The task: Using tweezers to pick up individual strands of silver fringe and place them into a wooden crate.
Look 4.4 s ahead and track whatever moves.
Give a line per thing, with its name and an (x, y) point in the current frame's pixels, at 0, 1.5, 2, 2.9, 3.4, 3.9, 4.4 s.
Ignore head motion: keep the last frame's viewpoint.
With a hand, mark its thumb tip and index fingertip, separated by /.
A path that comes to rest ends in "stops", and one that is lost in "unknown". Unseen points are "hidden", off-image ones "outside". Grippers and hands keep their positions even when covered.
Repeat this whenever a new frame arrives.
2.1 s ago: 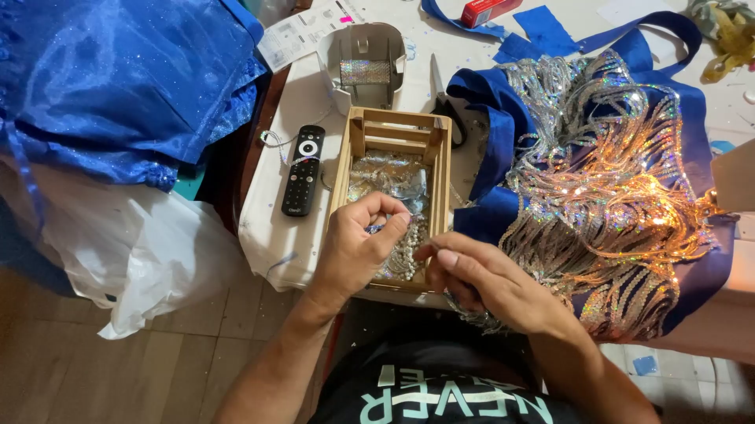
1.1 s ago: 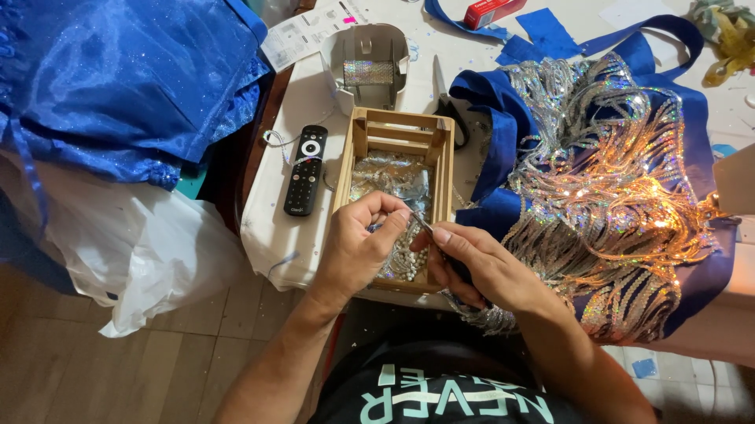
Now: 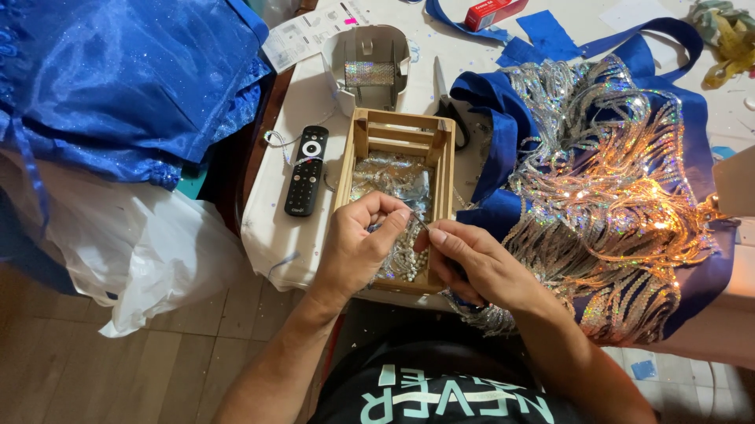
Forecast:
small dark-handled metal pliers (tweezers): (449, 254) (450, 255) (450, 257) (449, 257) (455, 253) (467, 214) (469, 214)
silver sequin fringe strand: (406, 208) (407, 216) (408, 215) (408, 216) (410, 215) (413, 221) (418, 221)
left hand: (409, 212)/(414, 215) (418, 218)/(424, 209) (413, 219)/(420, 210) (413, 220)/(418, 210) (415, 219)/(420, 209) (425, 234)/(423, 222) (419, 223)/(418, 224)
right hand: (440, 231)/(418, 255) (438, 232)/(419, 254) (438, 233)/(417, 257) (436, 230)/(417, 254) (444, 245)/(430, 256) (425, 219)/(445, 209) (428, 224)/(449, 210)

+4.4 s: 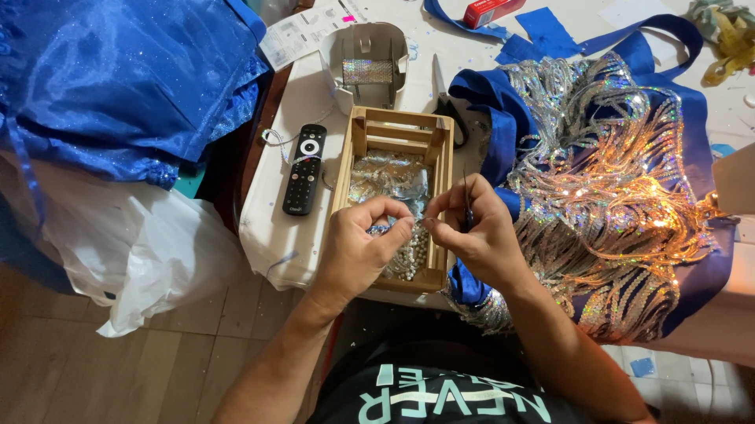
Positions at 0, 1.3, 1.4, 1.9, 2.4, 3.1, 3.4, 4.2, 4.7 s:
small dark-handled metal pliers (tweezers): (468, 213) (476, 201) (478, 201) (476, 204) (480, 206) (477, 213) (484, 214) (469, 221) (469, 219)
right hand: (427, 223)/(448, 210) (433, 214)/(460, 202) (436, 214)/(462, 202) (431, 218)/(459, 204) (437, 217)/(464, 204) (431, 209)/(459, 216) (440, 214)/(455, 197) (427, 229)/(422, 220) (443, 215)/(431, 216)

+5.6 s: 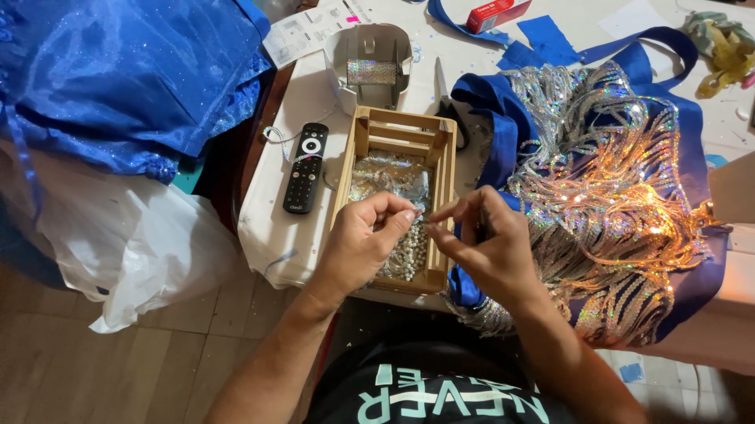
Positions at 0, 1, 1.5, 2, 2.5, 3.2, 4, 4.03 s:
small dark-handled metal pliers (tweezers): (483, 223) (480, 223) (486, 217) (507, 218) (480, 218) (481, 216) (485, 228) (485, 228)
left hand: (413, 211)/(421, 214) (419, 219)/(425, 218) (417, 217)/(425, 216) (415, 214)/(423, 215) (413, 211)/(426, 214) (413, 210)/(423, 218) (419, 226)/(424, 220) (419, 226)/(424, 220)
right hand: (429, 230)/(449, 222) (431, 216)/(464, 227) (445, 211)/(468, 218) (451, 229)/(480, 222) (427, 224)/(455, 213) (439, 211)/(462, 211) (427, 232)/(465, 220) (429, 229)/(465, 220)

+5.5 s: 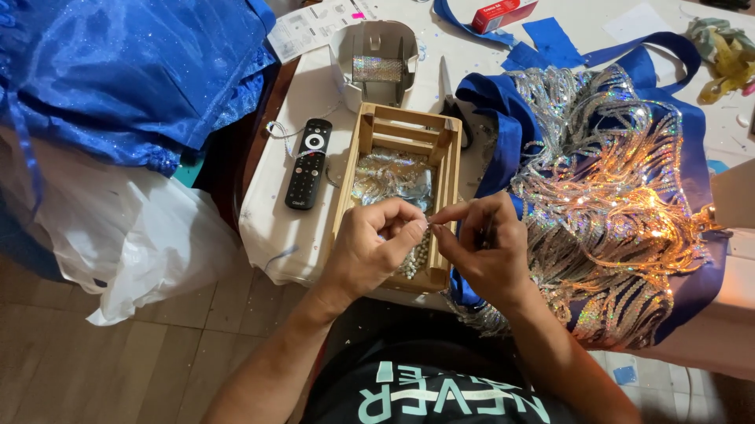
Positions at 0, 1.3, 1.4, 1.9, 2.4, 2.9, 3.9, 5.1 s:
small dark-handled metal pliers (tweezers): (486, 231) (498, 226) (492, 221) (535, 147) (470, 184) (463, 206) (479, 197) (452, 242)
silver sequin fringe strand: (427, 223) (423, 219) (424, 217) (398, 201) (374, 226) (396, 223) (420, 207) (417, 209)
left hand: (425, 227)/(430, 231) (423, 225)/(425, 226) (426, 224)/(429, 225) (384, 183)/(400, 176) (352, 169)/(375, 167) (388, 180)/(401, 172) (415, 211)/(421, 212) (410, 204)/(419, 208)
right hand: (434, 226)/(466, 232) (443, 235)/(456, 203) (436, 228)/(448, 200) (473, 148)/(497, 131) (427, 190)/(440, 172) (412, 221)/(441, 206) (442, 199)/(458, 191) (445, 215)/(426, 245)

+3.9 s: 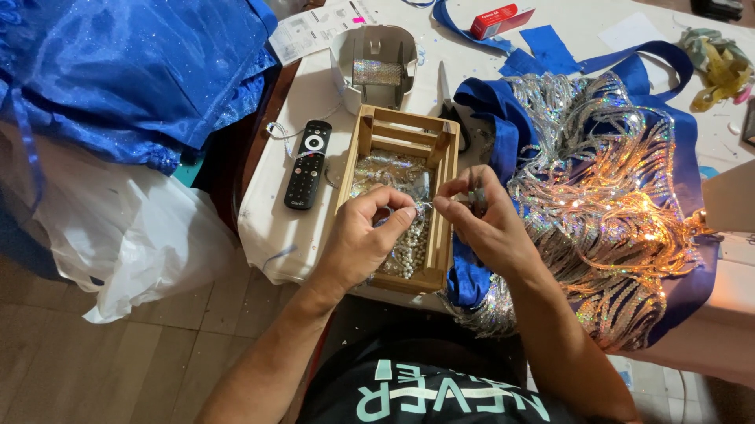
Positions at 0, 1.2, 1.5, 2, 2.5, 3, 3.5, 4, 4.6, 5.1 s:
small dark-handled metal pliers (tweezers): (477, 198) (450, 241) (449, 241) (451, 240) (450, 240) (450, 240) (458, 238) (472, 200) (482, 194) (495, 151)
right hand: (440, 200)/(456, 192) (444, 215)/(425, 244) (444, 215)/(425, 240) (446, 218)/(422, 242) (444, 216)/(420, 242) (444, 215)/(421, 241) (452, 208)/(426, 232) (437, 205)/(442, 187) (444, 201)/(456, 185) (461, 147)/(477, 132)

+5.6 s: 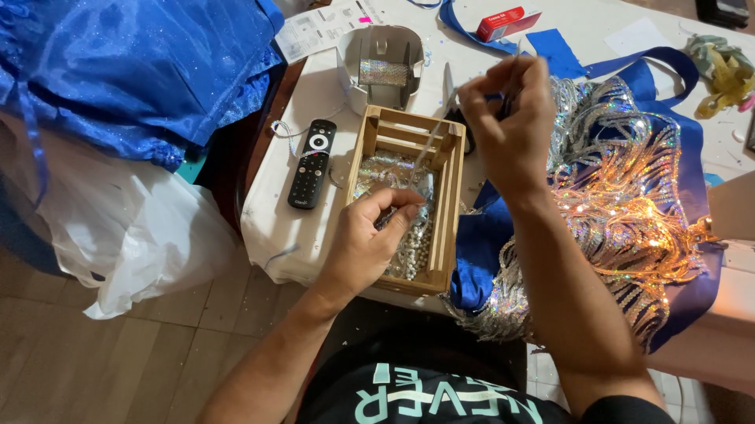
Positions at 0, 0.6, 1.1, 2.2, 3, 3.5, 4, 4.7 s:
small dark-handled metal pliers (tweezers): (510, 97) (473, 176) (480, 179) (480, 182) (480, 192) stops
silver sequin fringe strand: (422, 159) (417, 205) (421, 208) stops
right hand: (469, 88)/(492, 82) (424, 202)/(438, 180) (436, 198)/(457, 182) (435, 201)/(460, 184) (432, 206)/(464, 194) (435, 208)/(464, 194) (431, 211)/(460, 195) (435, 211)/(457, 197)

